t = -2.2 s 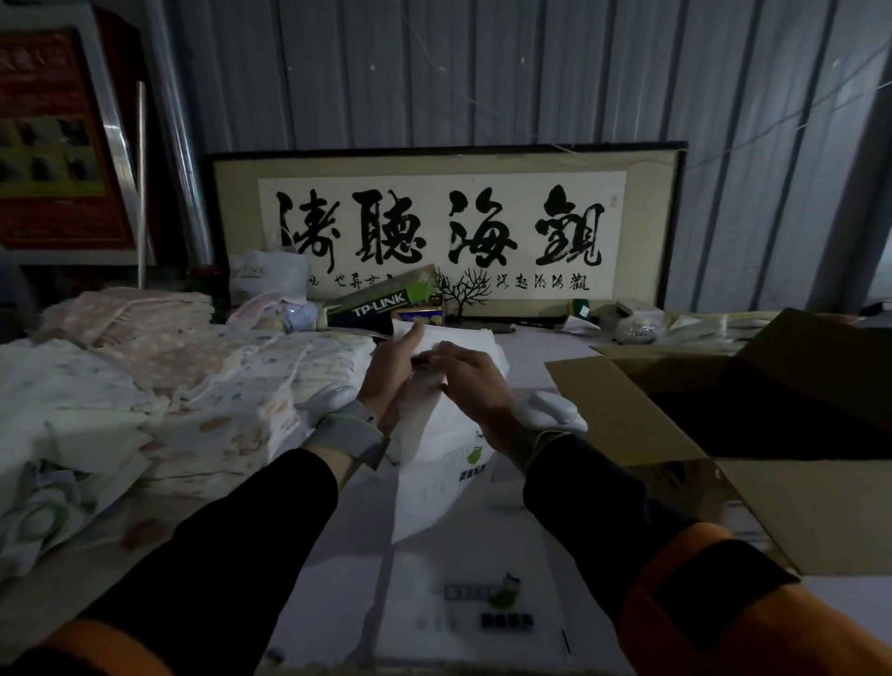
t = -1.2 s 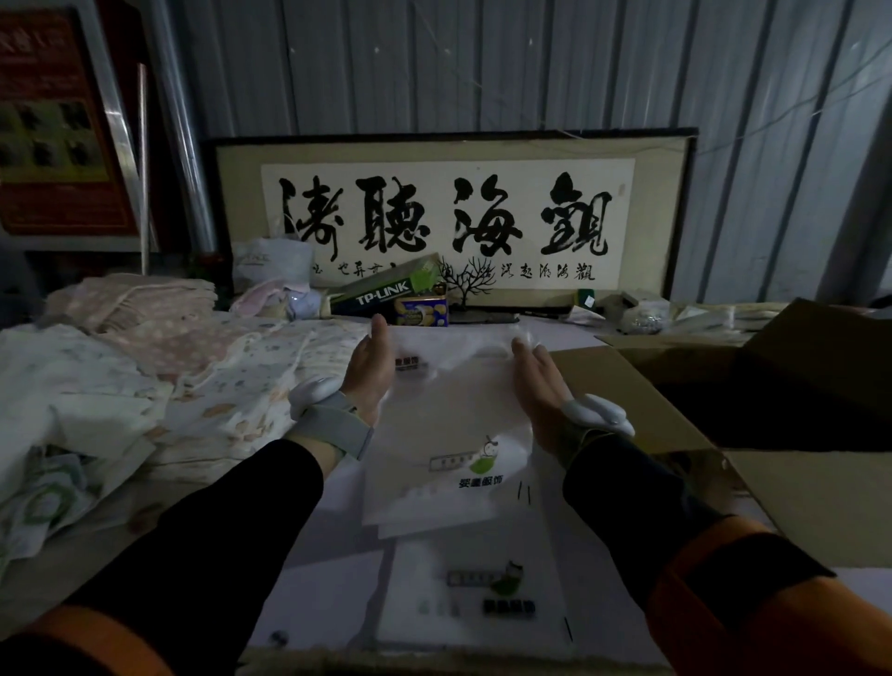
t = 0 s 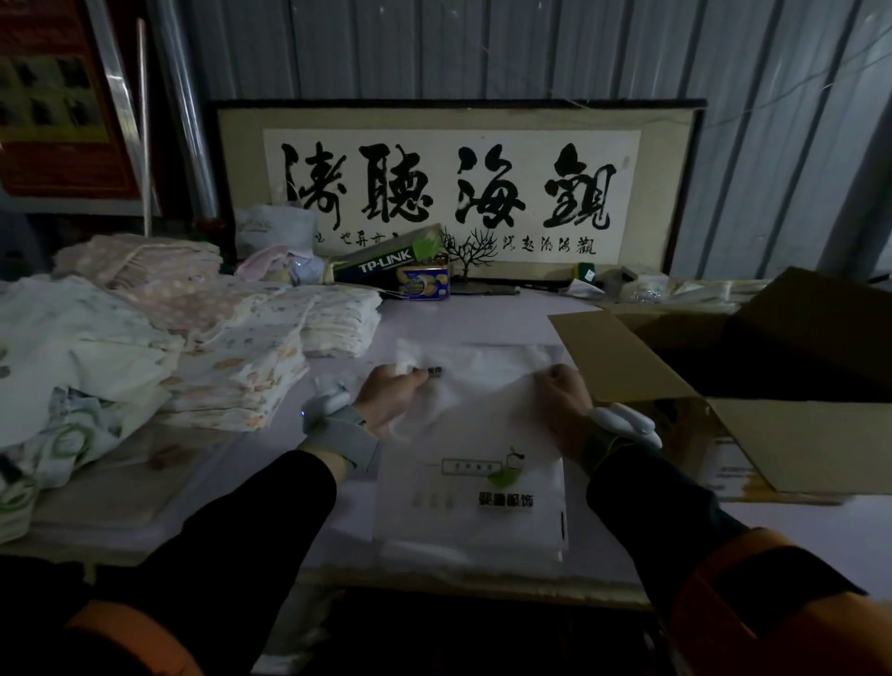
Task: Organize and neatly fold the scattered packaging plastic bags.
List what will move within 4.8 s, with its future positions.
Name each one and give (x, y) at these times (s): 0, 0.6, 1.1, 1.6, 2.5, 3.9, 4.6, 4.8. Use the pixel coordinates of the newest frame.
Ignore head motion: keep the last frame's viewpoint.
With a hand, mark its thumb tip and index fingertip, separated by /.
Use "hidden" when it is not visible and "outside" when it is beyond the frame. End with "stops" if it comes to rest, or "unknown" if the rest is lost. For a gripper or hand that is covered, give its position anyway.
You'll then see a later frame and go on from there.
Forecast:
white printed plastic bag: (474, 443) (474, 488) (472, 497) (474, 497) (473, 512) stops
few translucent printed plastic bags: (341, 383) (341, 383) (341, 383) (341, 383) (344, 339) (343, 315) (346, 293) (348, 285)
left hand: (423, 369)/(424, 383) (419, 421)/(418, 417) (414, 430)/(412, 415) (420, 436)/(405, 411) (340, 398)/(331, 388) (373, 369)/(377, 373) (363, 300)/(388, 320) (371, 282)/(394, 303)
right hand: (534, 369)/(533, 380) (528, 439)/(535, 435) (521, 434)/(534, 443) (519, 434)/(539, 419) (382, 401)/(394, 392) (391, 370)/(379, 368) (390, 330)/(383, 331) (398, 304)/(399, 314)

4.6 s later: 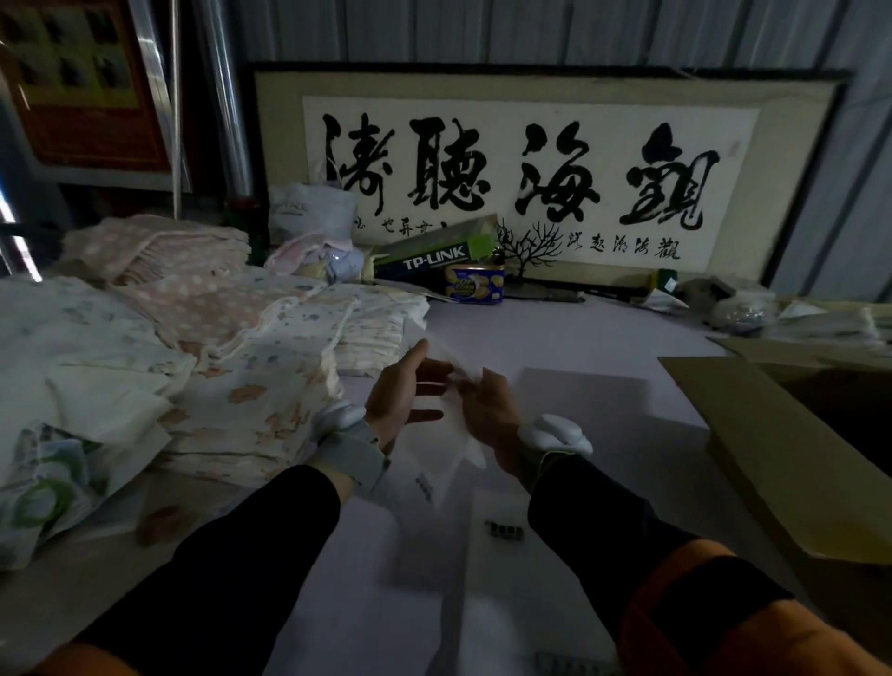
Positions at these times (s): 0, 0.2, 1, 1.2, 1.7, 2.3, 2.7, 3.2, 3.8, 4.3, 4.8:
few translucent printed plastic bags: (443, 425) (453, 424) (553, 453) (581, 466) (544, 469) (557, 526) (566, 512) (606, 512) (533, 562) (585, 561) (581, 614)
left hand: (424, 341)/(455, 368) (439, 322)/(468, 350) (488, 332)/(474, 359) (504, 373)/(501, 376) (511, 375)/(505, 357) (562, 399)/(572, 388) (543, 414)/(540, 404) (467, 412)/(462, 418) (589, 368)/(591, 374) (503, 423)/(487, 444) (503, 500)/(503, 495)
right hand: (456, 379)/(444, 376) (472, 351)/(470, 359) (626, 342)/(596, 336) (654, 368)/(627, 377) (674, 394)/(709, 338) (576, 396)/(601, 321) (606, 376)/(610, 366) (696, 393)/(706, 376) (587, 461)/(573, 427) (643, 467)/(626, 462) (632, 533)/(622, 525)

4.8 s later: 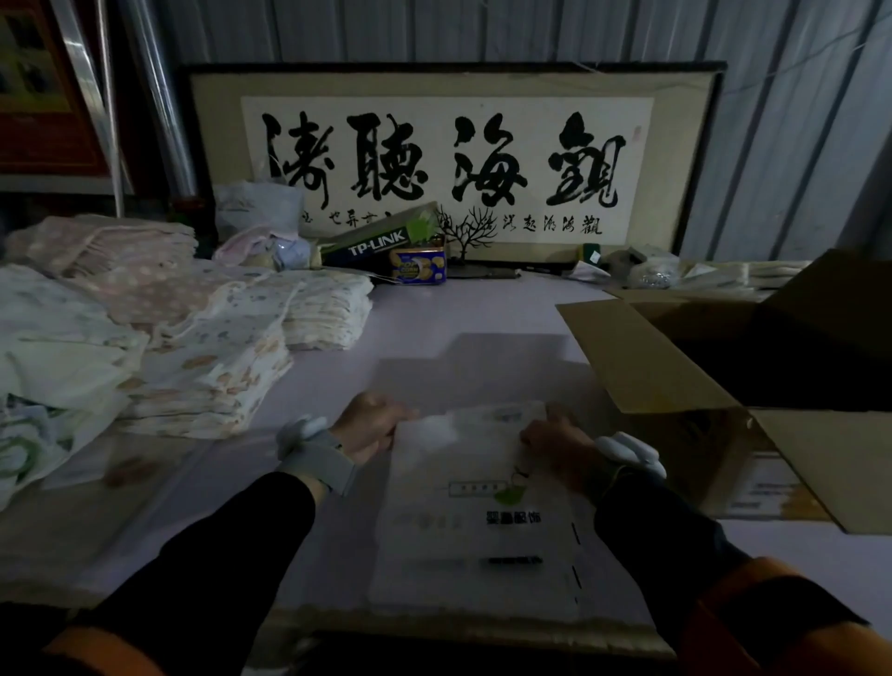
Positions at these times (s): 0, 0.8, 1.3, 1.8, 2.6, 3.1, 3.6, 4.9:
few translucent printed plastic bags: (474, 481) (471, 471) (470, 487) (469, 504) stops
stack of white printed plastic bags: (477, 585) (477, 585) (477, 585) (477, 585) (477, 585) (477, 585) (477, 519) (471, 516)
left hand: (418, 411)/(418, 408) (414, 434)/(413, 443) (412, 473)/(420, 474) (419, 482)/(423, 458) (425, 484)/(393, 456) (416, 452)/(401, 452) (403, 444)/(399, 435) (410, 477)/(391, 470)
right hand: (523, 429)/(519, 426) (529, 429)/(537, 391) (525, 451)/(528, 454) (534, 483)/(531, 457) (532, 436)/(542, 414) (535, 438)/(547, 420) (536, 457)/(540, 440) (527, 477)/(544, 464)

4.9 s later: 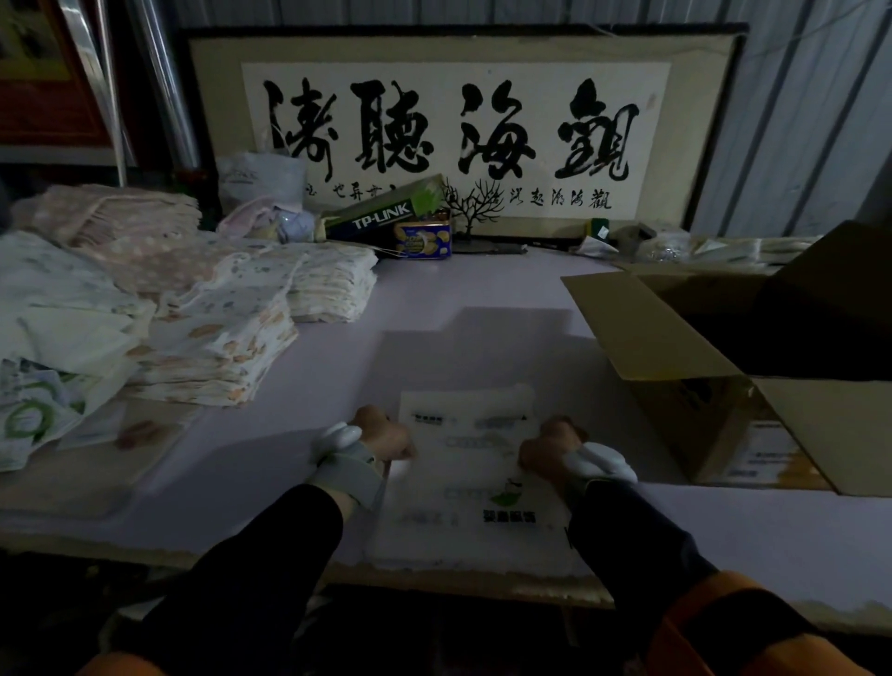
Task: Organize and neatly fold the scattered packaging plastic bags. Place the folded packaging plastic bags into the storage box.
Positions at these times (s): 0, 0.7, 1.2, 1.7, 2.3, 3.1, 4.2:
stack of white printed plastic bags: (470, 482) (476, 470) (474, 471) (450, 452) (445, 448) (444, 462) (451, 478)
left hand: (411, 445)/(393, 439) (432, 466)/(438, 432) (432, 452)/(438, 438) (410, 432)/(424, 426) (404, 431)/(415, 416) (401, 437)/(405, 409) (385, 437)/(409, 433)
right hand: (525, 446)/(543, 435) (524, 448)/(539, 438) (522, 443)/(542, 439) (501, 435)/(501, 431) (491, 450)/(479, 431) (493, 408)/(474, 417) (517, 441)/(488, 432)

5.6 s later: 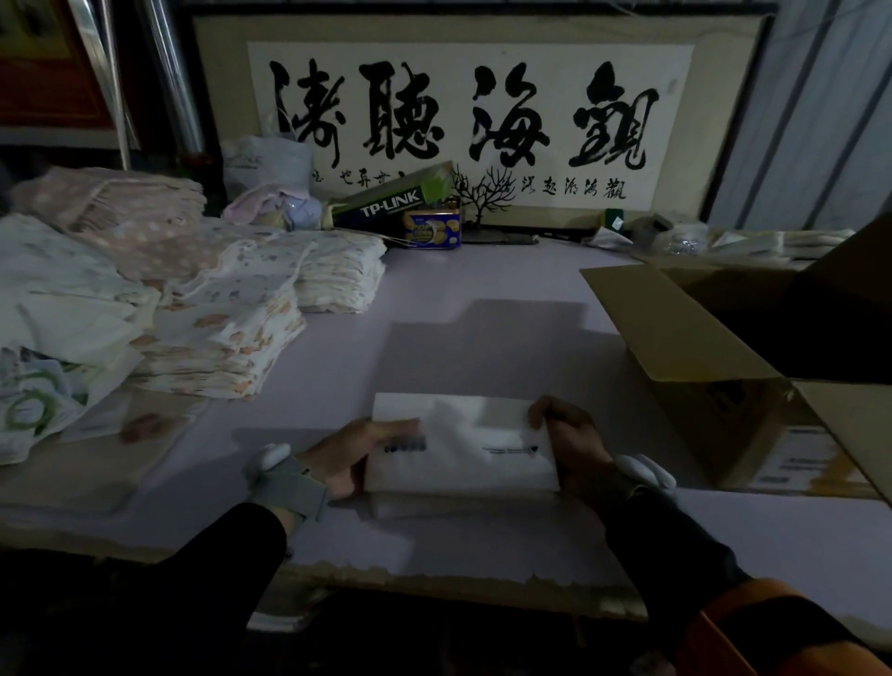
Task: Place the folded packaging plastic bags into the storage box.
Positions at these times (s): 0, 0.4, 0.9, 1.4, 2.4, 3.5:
stack of white printed plastic bags: (463, 452) (459, 451) (453, 439) (468, 393) (531, 256) (541, 239)
open cardboard box: (780, 365) (780, 365) (780, 365) (780, 365) outside (800, 360)
left hand: (423, 425)/(433, 436) (417, 428)/(425, 424) (419, 428)/(423, 413) (433, 390)/(433, 381) (482, 252)/(487, 238) (492, 227)/(496, 223)
right hand: (539, 430)/(532, 426) (533, 418)/(528, 417) (507, 390)/(485, 409) (510, 391)/(504, 389) (638, 257)/(631, 274) (672, 318)/(673, 323)

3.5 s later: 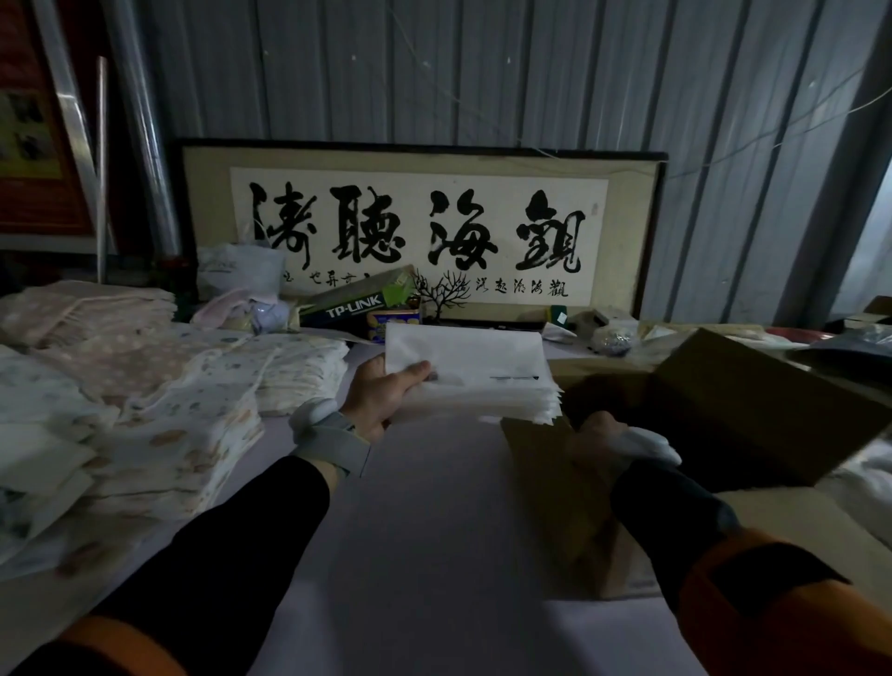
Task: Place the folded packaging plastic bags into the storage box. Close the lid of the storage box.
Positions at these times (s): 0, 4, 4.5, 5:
stack of white printed plastic bags: (468, 374) (403, 482) stops
open cardboard box: (697, 467) (435, 477) (448, 471) (458, 473)
left hand: (428, 364)/(430, 362) (319, 409)/(304, 398) unknown
right hand: (585, 435)/(589, 437) (357, 447)/(375, 445) (378, 441)/(396, 433) (424, 424)/(435, 418)

